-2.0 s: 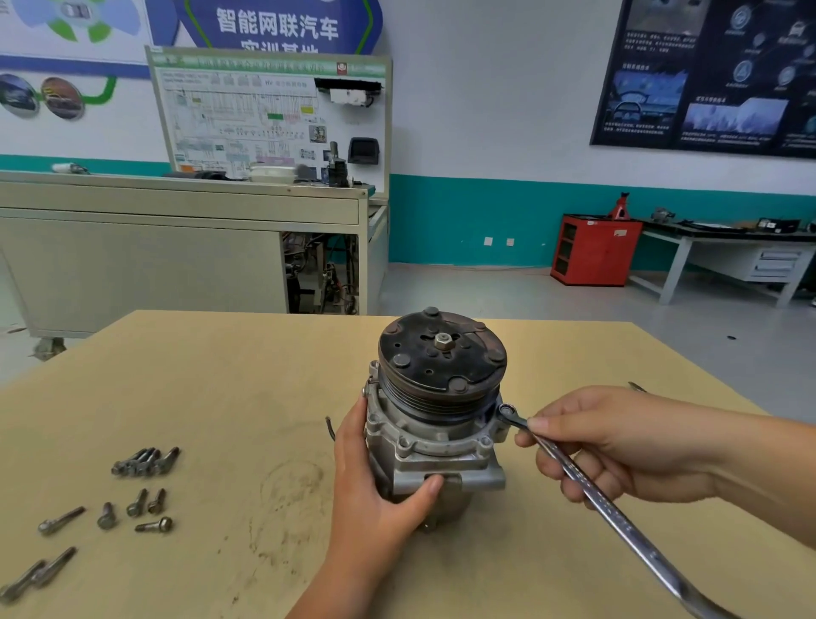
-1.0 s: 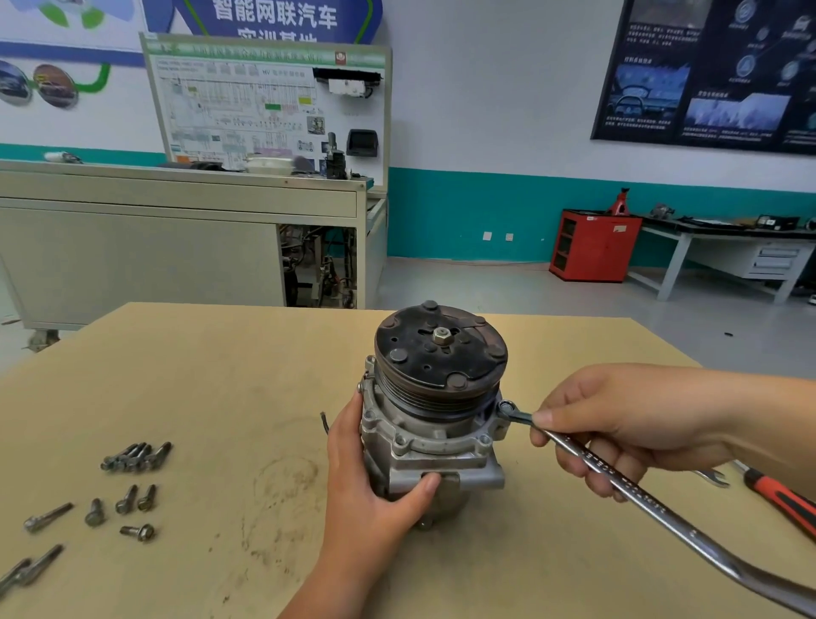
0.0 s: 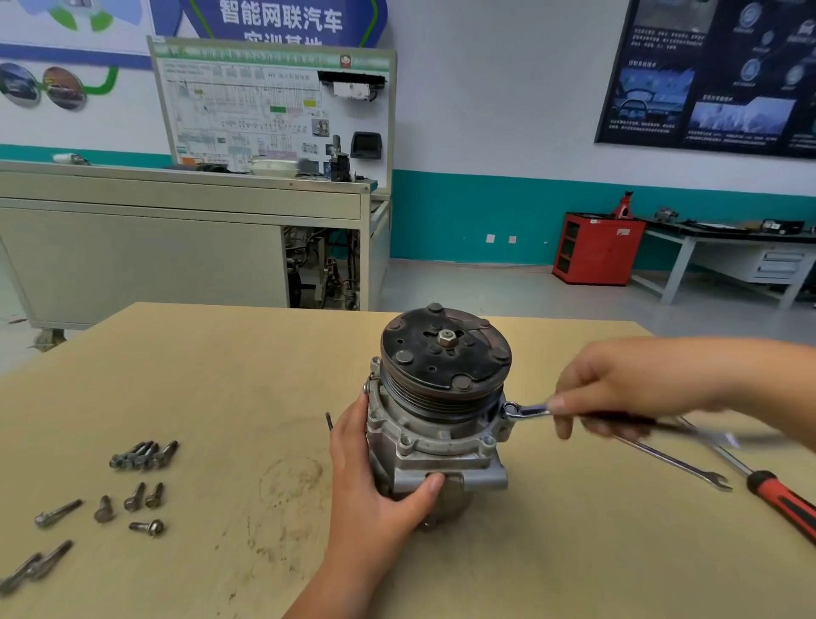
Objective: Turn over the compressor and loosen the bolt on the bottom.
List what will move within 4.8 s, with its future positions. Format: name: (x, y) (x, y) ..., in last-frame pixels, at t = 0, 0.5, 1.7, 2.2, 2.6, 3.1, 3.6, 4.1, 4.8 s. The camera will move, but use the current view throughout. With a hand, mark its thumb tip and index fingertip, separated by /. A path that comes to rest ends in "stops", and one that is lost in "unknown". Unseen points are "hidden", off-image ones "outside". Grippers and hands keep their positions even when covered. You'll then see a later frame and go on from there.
long chrome box-end wrench: (644, 422) (662, 500) (578, 352) (655, 499) (656, 470) (665, 470) (594, 366) (653, 507) (640, 422)
right hand: (534, 410)/(555, 441) (546, 418)/(555, 442) (530, 387)/(534, 396) (525, 407)/(535, 438) (534, 415)/(555, 446) (541, 398)/(546, 425) (527, 397)/(548, 411) (531, 411)/(545, 441) (556, 389)/(569, 413)

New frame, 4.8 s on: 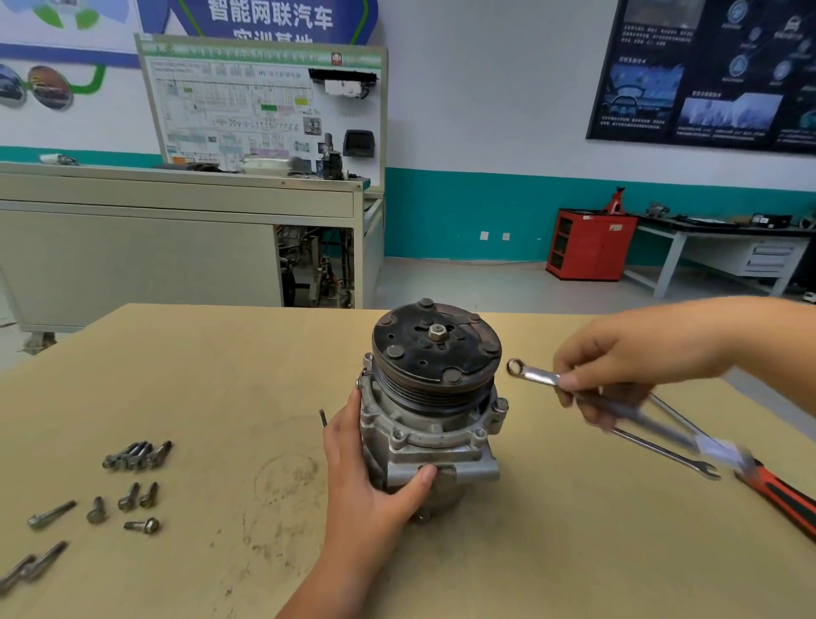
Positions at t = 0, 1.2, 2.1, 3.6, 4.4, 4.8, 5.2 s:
long chrome box-end wrench: (627, 412) (624, 499) (639, 492) (576, 371) (626, 487) (626, 403) (576, 500)
right hand: (546, 381)/(558, 405) (516, 401)/(526, 432) (530, 410)/(550, 441) (525, 387)/(547, 408) (524, 410)/(545, 443) (547, 376)/(553, 398) (510, 411)/(516, 445)

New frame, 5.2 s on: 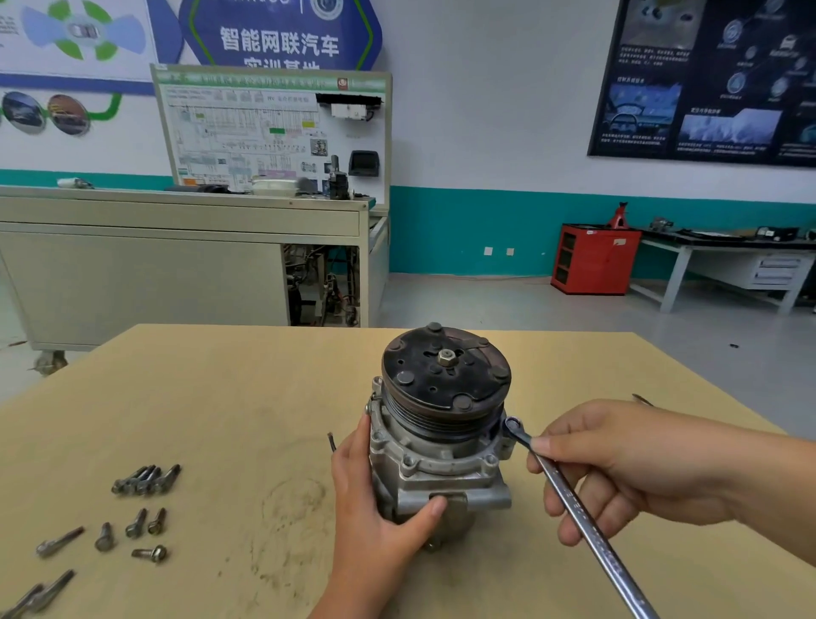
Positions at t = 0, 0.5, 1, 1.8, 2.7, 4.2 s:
long chrome box-end wrench: (592, 532) (583, 381) (585, 533) (621, 528) (653, 441) (633, 485)
right hand: (521, 438)/(529, 473) (538, 392)/(545, 414) (523, 441)/(526, 475) (548, 435)/(559, 468) (567, 397)/(577, 423) (558, 406)/(570, 435)

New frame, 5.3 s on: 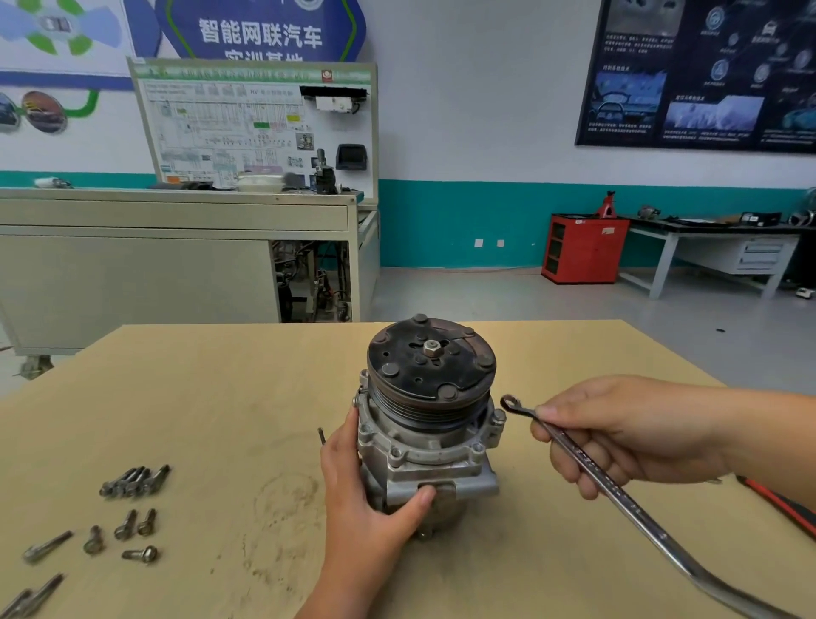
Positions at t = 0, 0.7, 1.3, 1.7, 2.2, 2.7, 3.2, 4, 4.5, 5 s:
long chrome box-end wrench: (625, 505) (568, 372) (596, 521) (610, 383) (605, 515) (617, 483) (644, 484) (598, 519) (558, 337) (576, 529)
right hand: (525, 408)/(538, 440) (524, 385)/(536, 397) (502, 421)/(524, 458) (538, 381)/(554, 399) (507, 420)/(528, 460) (548, 394)/(566, 428) (520, 423)/(563, 463) (510, 422)/(525, 459) (516, 379)/(532, 384) (511, 432)/(515, 458)

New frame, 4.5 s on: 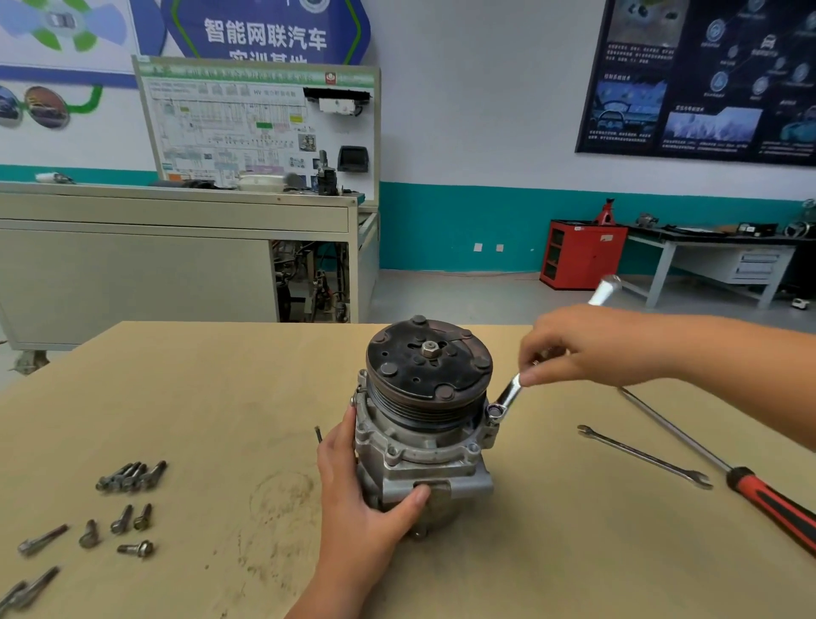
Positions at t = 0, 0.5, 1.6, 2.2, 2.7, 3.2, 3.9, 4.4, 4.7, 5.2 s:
long chrome box-end wrench: (556, 341) (570, 528) (582, 515) (621, 487) (650, 454) (637, 503) (556, 348) (601, 512) (622, 510) (636, 487)
right hand: (514, 381)/(530, 386) (507, 432)/(512, 458) (499, 419)/(513, 456) (532, 390)/(557, 419) (507, 411)/(549, 447) (528, 408)/(540, 439) (504, 384)/(528, 401) (510, 418)/(525, 450) (512, 422)/(535, 455) (537, 394)/(555, 428)

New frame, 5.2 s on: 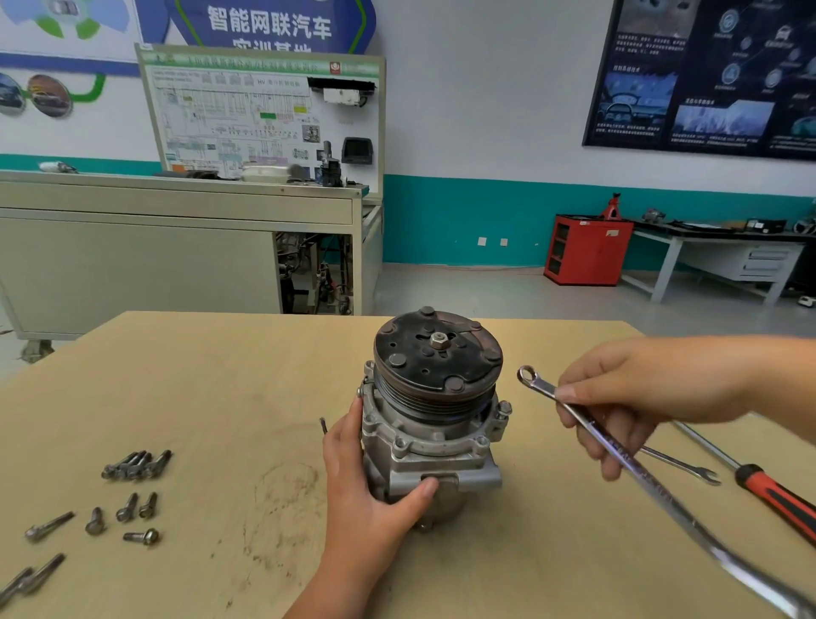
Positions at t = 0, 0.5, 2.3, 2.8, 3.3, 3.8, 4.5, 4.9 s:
long chrome box-end wrench: (648, 482) (650, 481) hidden hidden hidden (602, 372) (639, 526) (643, 520)
right hand: (547, 388)/(564, 422) (517, 410)/(553, 444) unknown

